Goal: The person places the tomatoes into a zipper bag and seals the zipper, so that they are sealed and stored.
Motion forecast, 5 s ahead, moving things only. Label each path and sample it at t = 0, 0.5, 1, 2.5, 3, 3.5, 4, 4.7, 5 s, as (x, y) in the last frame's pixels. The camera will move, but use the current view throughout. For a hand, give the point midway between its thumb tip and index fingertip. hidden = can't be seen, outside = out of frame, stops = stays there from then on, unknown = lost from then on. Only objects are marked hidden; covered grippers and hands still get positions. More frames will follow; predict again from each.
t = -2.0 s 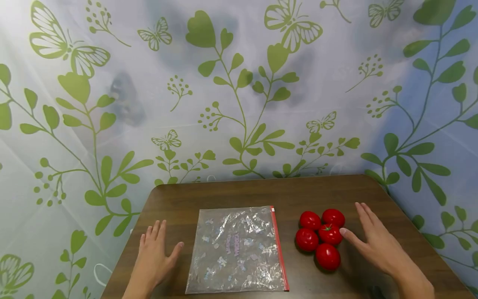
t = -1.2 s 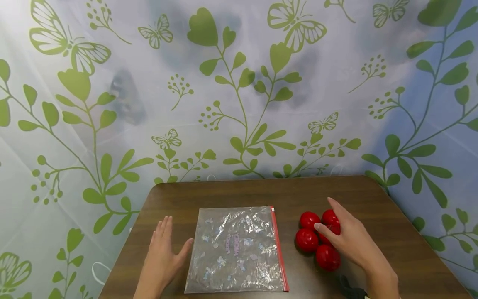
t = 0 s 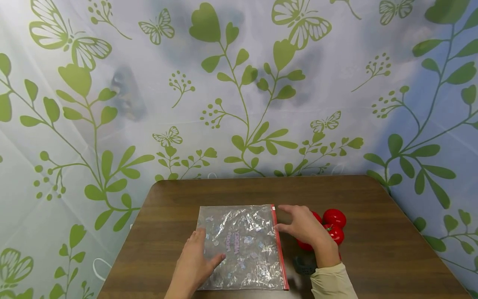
clear plastic bag with red zipper: (238, 247) (237, 246) (232, 245) (221, 241) stops
left hand: (217, 243) (222, 251) (222, 254) (206, 252) stops
right hand: (281, 218) (278, 222) (276, 222) (272, 228) (270, 233) (267, 233) (266, 232) (262, 235) (262, 233)

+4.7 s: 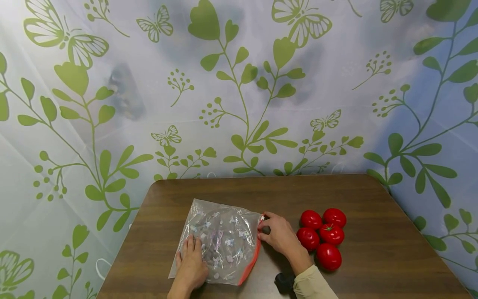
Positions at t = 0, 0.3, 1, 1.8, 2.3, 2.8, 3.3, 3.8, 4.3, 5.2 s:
left hand: (204, 252) (203, 251) (202, 252) (204, 250) (213, 244) (231, 248) (252, 256) (263, 261) (265, 261) (255, 265)

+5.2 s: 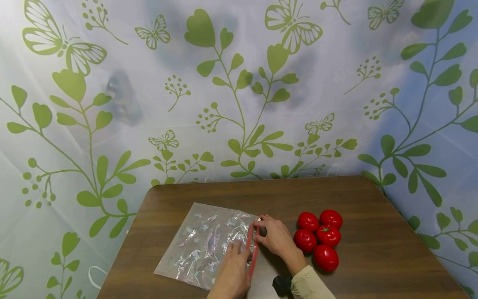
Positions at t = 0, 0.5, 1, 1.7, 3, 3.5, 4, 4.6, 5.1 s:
left hand: (253, 268) (248, 265) (245, 264) (244, 259) stops
right hand: (257, 233) (257, 234) (257, 235) (256, 232) (270, 233) (283, 235) (303, 238) (332, 248) (345, 253)

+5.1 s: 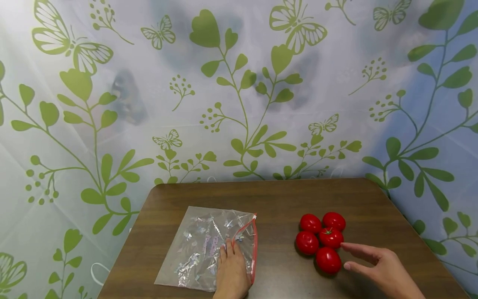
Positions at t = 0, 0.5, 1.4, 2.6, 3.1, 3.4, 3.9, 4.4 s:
right hand: (348, 256) (349, 262) (343, 263) (339, 262) (339, 263) (342, 265) (344, 264) (340, 257)

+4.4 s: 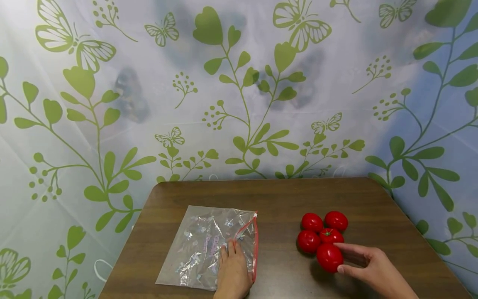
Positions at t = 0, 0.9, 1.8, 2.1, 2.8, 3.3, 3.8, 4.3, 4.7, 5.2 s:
red tomato: (329, 257) (316, 246) (300, 237) (292, 236) (274, 236) (263, 241) (255, 246) (250, 246) (247, 246) (245, 246)
right hand: (341, 257) (327, 244) (310, 236) (301, 235) (282, 235) (271, 239) (261, 244) (256, 245) (254, 244) (252, 244)

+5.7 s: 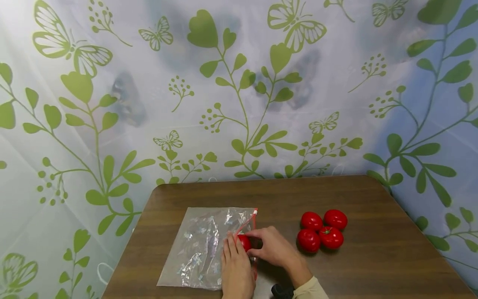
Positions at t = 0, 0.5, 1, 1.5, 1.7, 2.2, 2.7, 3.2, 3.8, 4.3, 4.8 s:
red tomato: (240, 245) (239, 245) (230, 246) stops
right hand: (248, 246) (246, 244) (240, 245) (245, 244) (252, 243) (269, 240) (282, 237) (299, 234) (313, 235) (328, 238) (343, 242)

